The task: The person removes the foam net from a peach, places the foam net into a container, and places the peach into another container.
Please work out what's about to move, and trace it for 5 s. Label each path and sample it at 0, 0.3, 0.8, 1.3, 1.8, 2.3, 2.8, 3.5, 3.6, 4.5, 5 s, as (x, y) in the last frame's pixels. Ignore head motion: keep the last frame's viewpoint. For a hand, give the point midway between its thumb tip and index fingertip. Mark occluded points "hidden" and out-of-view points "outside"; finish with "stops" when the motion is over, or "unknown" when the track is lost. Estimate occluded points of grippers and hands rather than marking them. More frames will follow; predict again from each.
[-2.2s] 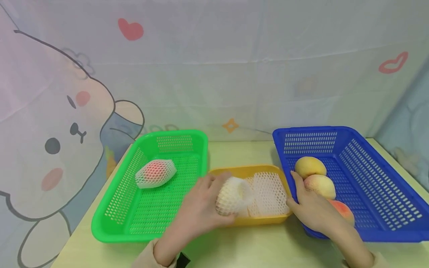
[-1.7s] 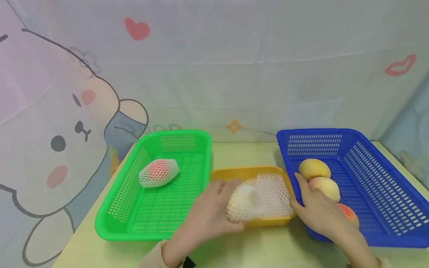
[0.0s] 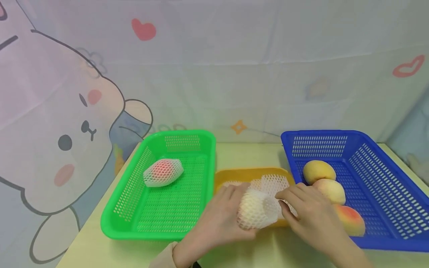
pale yellow and pink peach: (251, 208) (251, 208) (251, 209) (251, 209) (251, 211) (252, 214) (253, 217) (256, 219) (256, 220) (257, 222) (261, 220)
white foam net sleeve: (257, 208) (257, 208) (256, 209) (256, 209) (256, 211) (256, 214) (257, 217) stops
left hand: (249, 202) (248, 203) (249, 204) (249, 203) (249, 206) (250, 208) (252, 208) (256, 209) (256, 210) (254, 212) (253, 214)
right hand: (273, 196) (271, 199) (266, 202) (264, 204) (261, 205) (261, 212) (264, 214) (264, 218) stops

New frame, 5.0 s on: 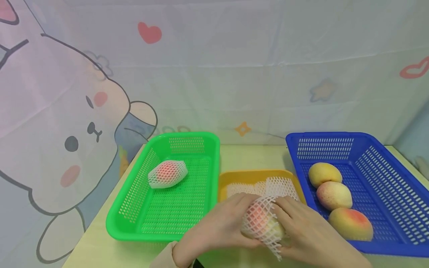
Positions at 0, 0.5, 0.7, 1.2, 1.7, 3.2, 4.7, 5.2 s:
pale yellow and pink peach: (265, 223) (267, 223) (268, 223) (269, 223) (270, 222) (279, 213) (283, 212) (286, 211)
white foam net sleeve: (262, 222) (262, 221) (262, 221) (261, 219) (260, 217) (260, 207) (256, 203) (254, 200)
left hand: (257, 216) (258, 217) (258, 216) (254, 215) (251, 210) (241, 198) (235, 192) (232, 191)
right hand: (266, 222) (268, 223) (269, 222) (268, 221) (267, 219) (275, 211) (278, 206) (279, 205)

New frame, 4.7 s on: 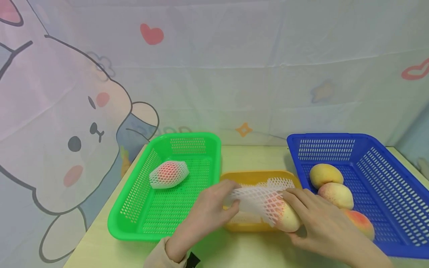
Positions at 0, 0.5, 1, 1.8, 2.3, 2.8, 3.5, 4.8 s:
pale yellow and pink peach: (284, 213) (287, 212) (291, 209) (305, 202) (312, 199) (316, 197) (326, 196) (353, 199)
white foam net sleeve: (257, 203) (255, 201) (254, 196) (246, 191) (244, 190) (243, 189) (241, 187) (236, 187)
right hand: (280, 207) (281, 206) (284, 204) (297, 198) (303, 197) (307, 196) (316, 194) (338, 199)

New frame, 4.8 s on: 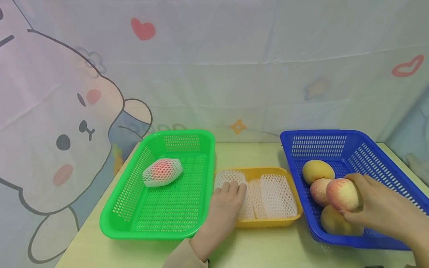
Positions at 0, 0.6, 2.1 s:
pale yellow and pink peach: (344, 195) (353, 197) (367, 202)
left hand: (232, 191) (234, 189) (244, 197)
right hand: (329, 195) (338, 197) (355, 197)

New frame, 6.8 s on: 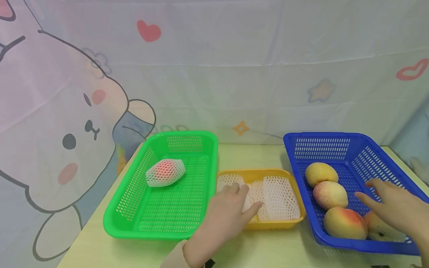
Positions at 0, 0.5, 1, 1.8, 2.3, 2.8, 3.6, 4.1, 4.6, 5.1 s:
left hand: (249, 194) (244, 191) (241, 189) (236, 196) (231, 198) (228, 200) (215, 202) (205, 200) (198, 196) (191, 187)
right hand: (352, 186) (344, 186) (337, 186) (321, 184) (312, 183) (307, 189) (298, 184) (293, 185) stops

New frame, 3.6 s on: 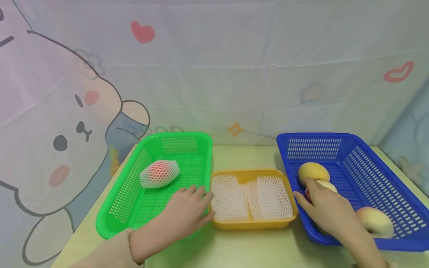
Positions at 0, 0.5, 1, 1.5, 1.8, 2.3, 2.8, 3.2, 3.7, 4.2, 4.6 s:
left hand: (209, 203) (199, 201) (192, 197) (186, 187) (182, 181) (179, 175) (177, 169) (177, 167) (177, 165) (173, 166) (173, 167)

